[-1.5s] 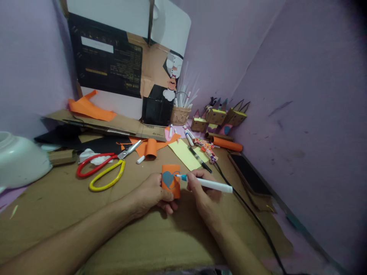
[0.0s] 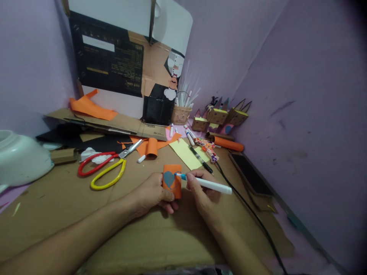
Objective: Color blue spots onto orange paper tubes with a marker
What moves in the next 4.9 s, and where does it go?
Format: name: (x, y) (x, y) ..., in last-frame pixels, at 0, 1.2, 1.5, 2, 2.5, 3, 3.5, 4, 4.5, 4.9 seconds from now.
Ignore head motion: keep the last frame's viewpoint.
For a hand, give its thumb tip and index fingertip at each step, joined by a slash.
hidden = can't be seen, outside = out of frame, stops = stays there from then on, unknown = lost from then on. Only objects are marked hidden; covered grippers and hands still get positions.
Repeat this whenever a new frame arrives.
white marker with blue tip: (206, 183) (199, 188) (205, 185) (200, 187) (207, 186) (199, 188) (204, 184) stops
right hand: (189, 174)/(186, 179) (182, 181)/(180, 189) (187, 177)/(186, 183) (182, 180)/(180, 187) (188, 178)/(186, 185) (182, 181)/(180, 189) (187, 176)/(185, 183) (188, 174)/(186, 177) (189, 173)/(187, 178) (188, 175)/(186, 181)

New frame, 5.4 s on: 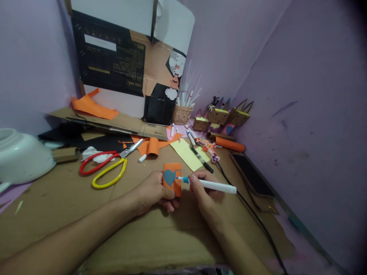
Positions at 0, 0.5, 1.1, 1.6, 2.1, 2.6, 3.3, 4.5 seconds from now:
right hand: (190, 176)/(188, 182) (186, 178)/(184, 185) (189, 177)/(186, 183) (188, 176)/(186, 181) (184, 180)/(183, 187) stops

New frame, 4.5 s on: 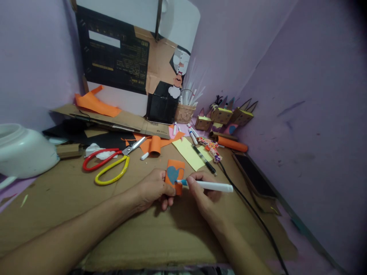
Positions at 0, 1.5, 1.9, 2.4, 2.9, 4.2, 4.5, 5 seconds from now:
right hand: (188, 178)/(186, 184) (187, 179)/(186, 187) (191, 177)/(189, 184) (188, 178)/(187, 186) (190, 177)/(189, 185) (195, 170)/(192, 175) (195, 170)/(192, 175) (191, 175)/(190, 181)

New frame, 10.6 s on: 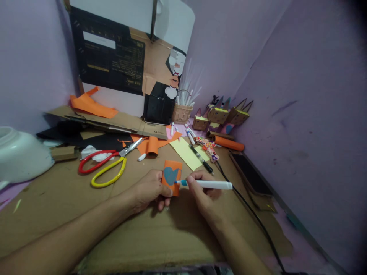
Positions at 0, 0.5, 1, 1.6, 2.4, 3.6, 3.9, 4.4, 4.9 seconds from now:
right hand: (189, 176)/(188, 184) (192, 171)/(191, 174) (192, 171)/(190, 175) (188, 177)/(188, 183) (192, 171)/(190, 175) (188, 176)/(188, 183) (195, 171)/(193, 175) (193, 171)/(191, 175) (191, 173)/(190, 179)

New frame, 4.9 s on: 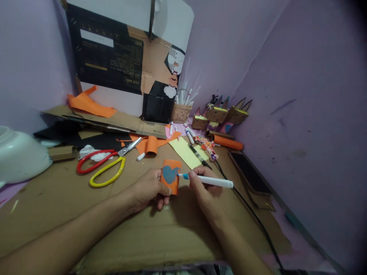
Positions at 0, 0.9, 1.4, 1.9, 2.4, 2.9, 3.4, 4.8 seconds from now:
white marker with blue tip: (207, 180) (212, 180) (203, 180) (218, 176) (209, 177) (207, 177) (205, 178) (211, 177)
left hand: (175, 192)/(177, 184) (175, 190)/(173, 186) (179, 190)/(178, 184) (179, 186)/(172, 185) stops
right hand: (190, 172)/(189, 178) (196, 170)/(194, 176) (187, 170)/(185, 166) (203, 167)/(197, 161) (192, 170)/(189, 171) (190, 170)/(187, 171) (188, 171)/(185, 176) (193, 168)/(190, 175)

